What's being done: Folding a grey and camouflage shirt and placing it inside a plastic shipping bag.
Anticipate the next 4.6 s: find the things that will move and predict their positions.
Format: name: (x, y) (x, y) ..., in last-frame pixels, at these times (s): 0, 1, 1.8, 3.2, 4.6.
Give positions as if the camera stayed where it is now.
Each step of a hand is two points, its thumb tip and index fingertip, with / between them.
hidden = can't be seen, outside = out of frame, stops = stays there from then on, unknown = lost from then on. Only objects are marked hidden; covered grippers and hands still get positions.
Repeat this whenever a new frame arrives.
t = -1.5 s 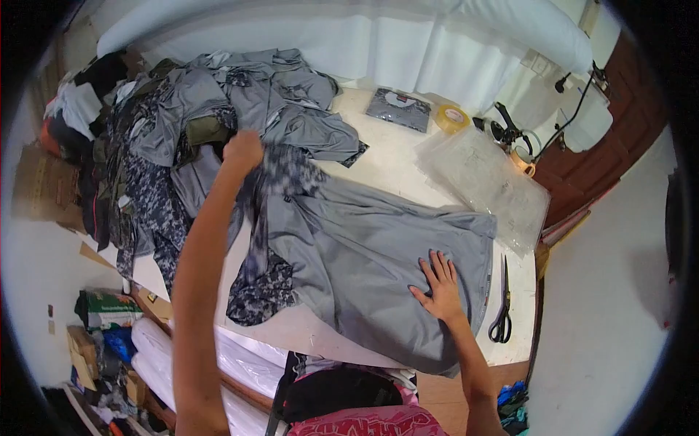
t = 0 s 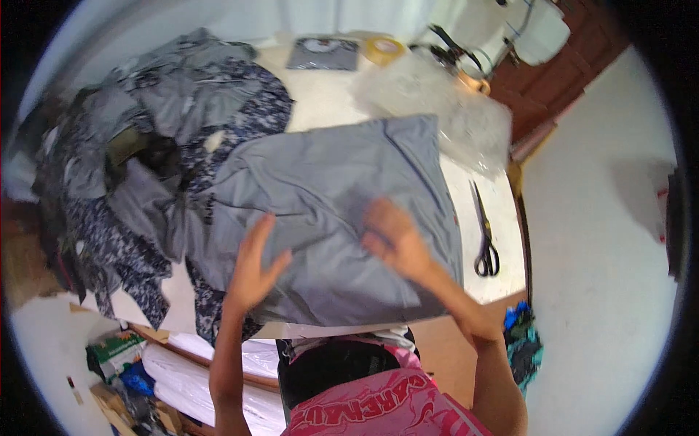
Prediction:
grey shirt with camouflage sleeves: (328, 223) (274, 229) (283, 218) (302, 201) (317, 223)
left hand: (287, 256)/(270, 219) (141, 303)/(135, 279) (92, 231)/(102, 213) (227, 280)/(217, 266) (253, 209)/(235, 188)
right hand: (369, 239)/(369, 217) (487, 196)/(482, 185) (503, 122)/(500, 125) (416, 245)/(423, 224) (370, 190)/(382, 163)

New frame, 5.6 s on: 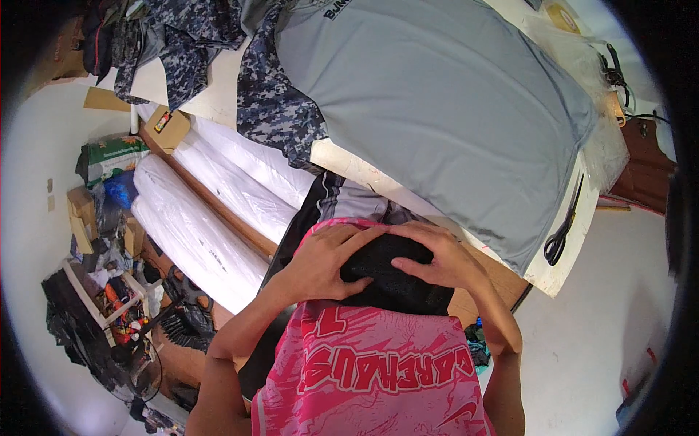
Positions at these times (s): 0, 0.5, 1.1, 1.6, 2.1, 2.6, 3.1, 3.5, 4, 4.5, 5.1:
left hand: (367, 282)/(383, 227) (378, 283)/(386, 230) (355, 275)/(358, 219) (354, 281)/(357, 226) (352, 298)/(352, 252) (341, 319)/(347, 285) (337, 333)/(348, 283) (329, 342)/(364, 316) (328, 340)/(368, 321) (351, 346)/(373, 298) (342, 341)/(375, 325)
right hand: (398, 264)/(390, 230) (404, 273)/(395, 232) (393, 283)/(388, 230) (380, 281)/(368, 228) (383, 292)/(378, 242) (387, 305)/(378, 252) (391, 338)/(377, 275) (398, 357)/(377, 292) (411, 351)/(382, 332) stops

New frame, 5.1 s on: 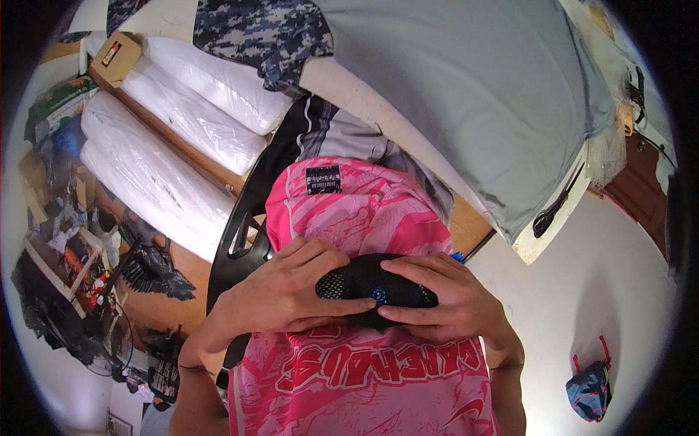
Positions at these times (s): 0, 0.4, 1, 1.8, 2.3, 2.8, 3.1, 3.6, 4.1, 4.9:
grey shirt with camouflage sleeves: (448, 68) (448, 68) (448, 68) (448, 68) (448, 68) (485, 32) (496, 21) (499, 23) (476, 18) (483, 1)
left hand: (330, 316)/(371, 303) (323, 171)/(319, 149) (398, 55)/outside outside (209, 77)/(176, 65) (200, 90)/(208, 89) unknown
right hand: (407, 326)/(381, 313) (410, 205)/(407, 175) (559, 112)/(578, 115) (448, 10)/outside (437, 165)/(461, 138) (494, 206)/(501, 197) (554, 176)/(558, 168) (516, 151)/(530, 139) (537, 137)/(551, 132) (400, 11)/(406, 8)

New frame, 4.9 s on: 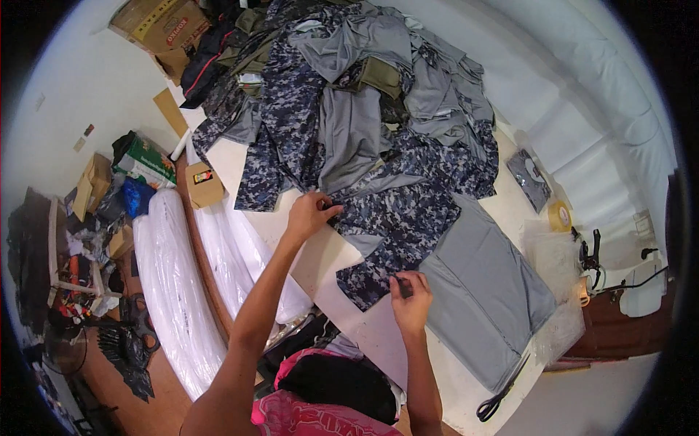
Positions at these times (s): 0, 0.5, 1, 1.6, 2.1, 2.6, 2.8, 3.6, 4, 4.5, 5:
grey shirt with camouflage sleeves: (448, 262) (439, 259) (445, 264) (451, 278) (459, 281) (458, 275) (447, 273) (444, 269) (446, 276) (423, 289) (425, 301)
left hand: (333, 207)/(326, 205) (331, 210)/(325, 205) (352, 203)/(352, 191) (350, 227)/(365, 222) (351, 225)/(361, 222) (427, 267)/(436, 257) (431, 287)/(444, 269) (370, 243)/(370, 223) (340, 235)/(337, 208) (380, 204)/(379, 185) (374, 153)/(366, 148)
right hand: (389, 282)/(393, 278) (426, 313)/(434, 308) (506, 352)/(514, 344) (510, 360)/(514, 358) (502, 360)/(512, 357) (515, 353)/(525, 350) (468, 329)/(486, 320) (468, 337)/(491, 328) (457, 346)/(484, 337) (498, 320)/(510, 308) (512, 315)/(515, 308)

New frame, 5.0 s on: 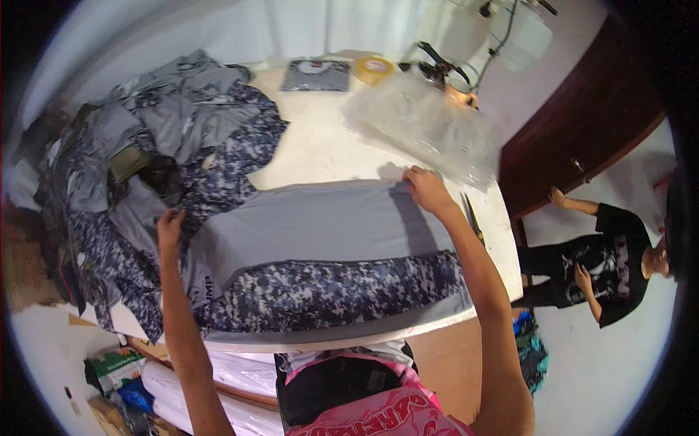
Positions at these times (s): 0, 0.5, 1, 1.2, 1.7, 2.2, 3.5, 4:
grey shirt with camouflage sleeves: (328, 262) (307, 287) (320, 275) (305, 267) (289, 267) (270, 278) (281, 280) (278, 288)
left hand: (181, 209)/(177, 210) (169, 269)/(168, 270) (186, 271)/(176, 267) (195, 266)/(188, 264) (193, 273)/(187, 270) (251, 288)/(242, 278) (245, 320)/(227, 306) (218, 295)/(211, 277)
right hand: (414, 188)/(410, 180) (451, 264)/(453, 257) (402, 258)/(413, 229) (409, 232)/(419, 210) (344, 260)/(343, 249) (314, 225)/(315, 218) outside (288, 350)/(262, 349)

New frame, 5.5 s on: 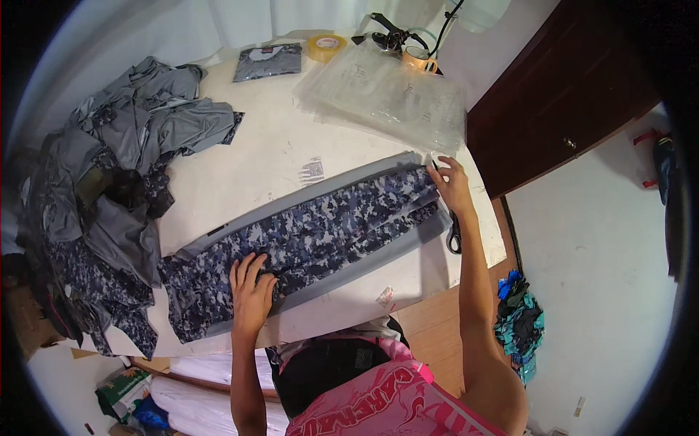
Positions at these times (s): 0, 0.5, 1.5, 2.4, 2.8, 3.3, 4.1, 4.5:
grey shirt with camouflage sleeves: (311, 240) (309, 243) (287, 247) (232, 274) (243, 267) (239, 270) (226, 284) (235, 287)
left hand: (276, 284)/(269, 277) (293, 263)/(279, 235) (185, 260)/(170, 251) (194, 265)/(205, 262) (195, 285)/(192, 278) (186, 296)/(178, 287) (187, 307)/(189, 303) (240, 323)/(222, 320)
right hand: (424, 175)/(432, 180) (371, 217)/(379, 187) (430, 188)/(436, 180) (200, 317)/(199, 284) (301, 242)/(315, 223) (298, 228)/(311, 226) (203, 281)/(206, 268) (215, 262)/(206, 248)

